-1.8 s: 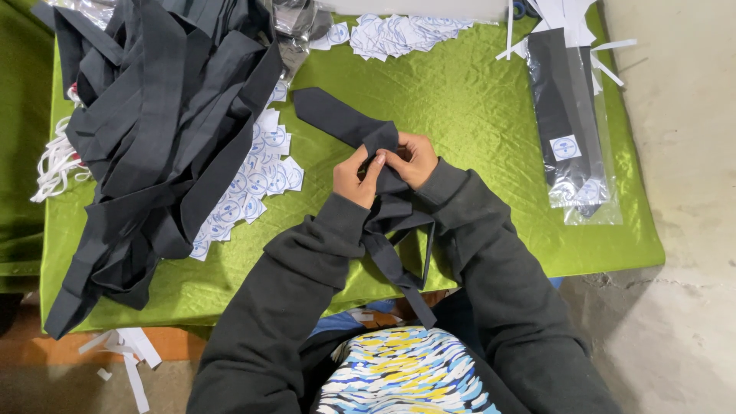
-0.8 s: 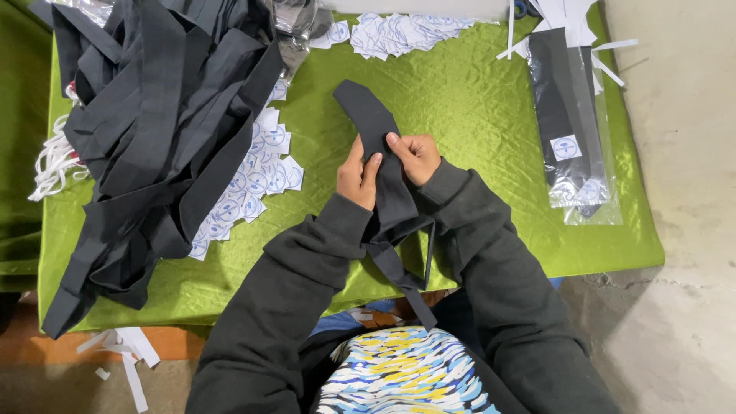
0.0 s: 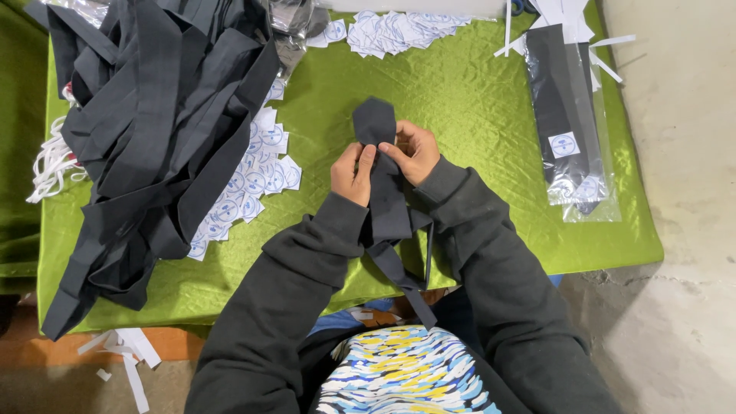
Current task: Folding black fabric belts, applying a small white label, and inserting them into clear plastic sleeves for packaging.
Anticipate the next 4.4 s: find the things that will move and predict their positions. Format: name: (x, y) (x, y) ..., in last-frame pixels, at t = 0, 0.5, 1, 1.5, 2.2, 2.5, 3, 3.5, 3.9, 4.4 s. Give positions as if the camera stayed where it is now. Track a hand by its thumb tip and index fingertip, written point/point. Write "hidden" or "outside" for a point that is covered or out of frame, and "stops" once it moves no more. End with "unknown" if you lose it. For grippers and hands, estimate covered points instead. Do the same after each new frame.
black fabric belt: (388, 198) (387, 200) (388, 214) (388, 213) (389, 202) (393, 204) (390, 196) (392, 197) (388, 195) (386, 187)
left hand: (367, 151)/(375, 149) (368, 155)/(371, 146) (374, 149)/(377, 142) (376, 158)/(376, 146) (382, 158)/(384, 158) (387, 161)/(383, 175) (382, 153)/(384, 156) (366, 148)/(364, 174) (371, 150)/(369, 175) (365, 148)/(367, 177)
right hand: (373, 138)/(380, 145) (390, 134)/(396, 153) (384, 139)/(389, 148) (383, 141)/(386, 149) (393, 130)/(397, 145) (399, 117)/(393, 134) (390, 139)/(390, 144) (386, 137)/(391, 156) (380, 143)/(386, 151) (387, 137)/(394, 156)

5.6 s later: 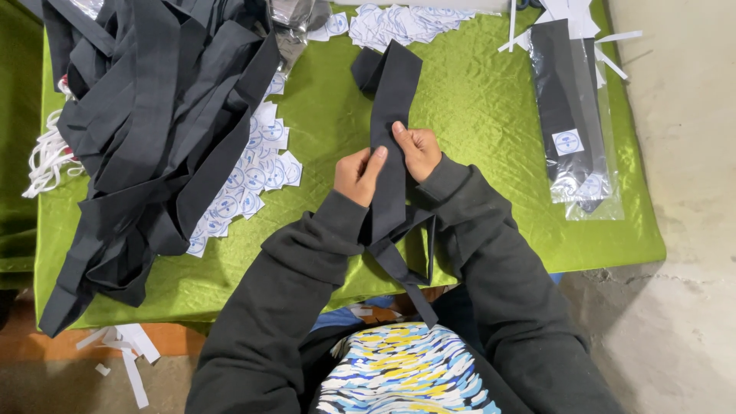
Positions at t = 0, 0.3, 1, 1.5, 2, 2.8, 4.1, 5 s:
black fabric belt: (390, 175) (388, 173) (387, 176) (380, 175) (380, 175) (380, 164) (385, 153) (379, 126)
left hand: (384, 152)/(376, 179) (375, 146)/(369, 178) (371, 147)/(375, 145) (361, 138)/(369, 157) (343, 136)/(367, 149) (360, 141)/(368, 164) (372, 148)/(377, 170) (391, 159)/(387, 166)
right hand: (398, 125)/(401, 154) (390, 133)/(396, 155) (376, 137)/(379, 145) (384, 139)/(389, 164) (377, 141)/(380, 159) (375, 136)/(381, 149) (379, 133)/(392, 163) (392, 128)/(400, 157)

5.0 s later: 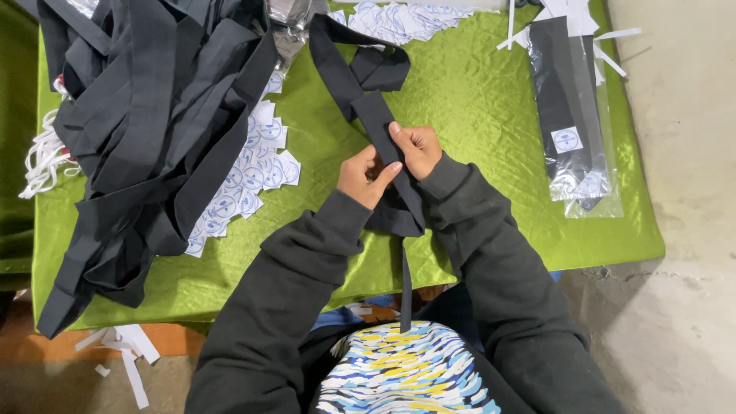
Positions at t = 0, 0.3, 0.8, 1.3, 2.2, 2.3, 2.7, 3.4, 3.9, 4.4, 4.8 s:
black fabric belt: (378, 124) (370, 120) (363, 119) (365, 115) (358, 114) (356, 113) (351, 112) (373, 100) (369, 91) stops
left hand: (390, 157)/(387, 165) (375, 147)/(379, 166) (392, 155)/(388, 160) (390, 159)/(387, 161) (360, 141)/(369, 167) (375, 145)/(378, 170) (353, 143)/(364, 151) (381, 148)/(378, 166) (378, 147)/(382, 171) (386, 149)/(379, 178) (388, 154)/(382, 182)
right hand: (391, 126)/(399, 156) (377, 132)/(386, 165) (386, 134)/(393, 160) (385, 136)/(397, 153) (362, 155)/(373, 167) (374, 146)/(384, 166) (375, 152)/(392, 164) (387, 135)/(398, 155) (371, 136)/(380, 159) (384, 133)/(391, 153) (390, 130)/(392, 150)

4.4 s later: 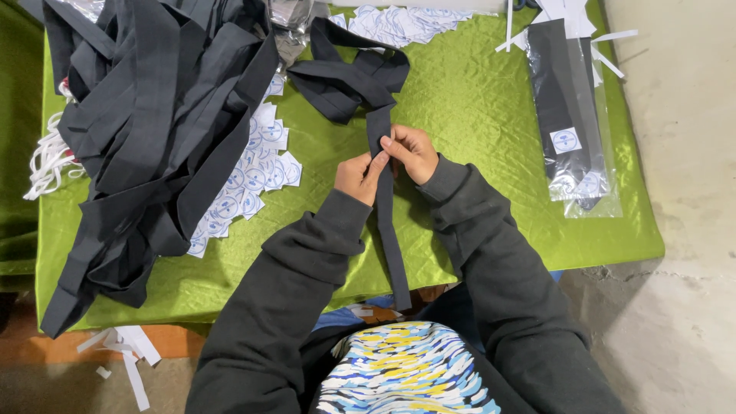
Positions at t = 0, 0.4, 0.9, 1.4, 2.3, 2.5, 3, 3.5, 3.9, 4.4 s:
black fabric belt: (370, 92) (365, 89) (366, 87) (368, 87) (370, 87) (362, 88) (359, 83) (351, 83) (354, 88) (354, 93)
left hand: (384, 151)/(378, 180) (387, 156)/(381, 184) (391, 159)/(394, 179) (390, 155)/(392, 181) (398, 168)/(393, 182) (390, 161)/(389, 180) (386, 156)/(385, 176) (329, 137)/(327, 137) (297, 141)/(292, 122) (387, 175)/(379, 137)
right hand: (383, 136)/(390, 155) (389, 133)/(390, 152) (387, 132)/(387, 148) (386, 127)/(388, 154) (389, 125)/(397, 157) (381, 136)/(387, 154) (383, 130)/(386, 154) (383, 134)/(389, 155) (418, 117)/(419, 129) (392, 142)/(377, 132)

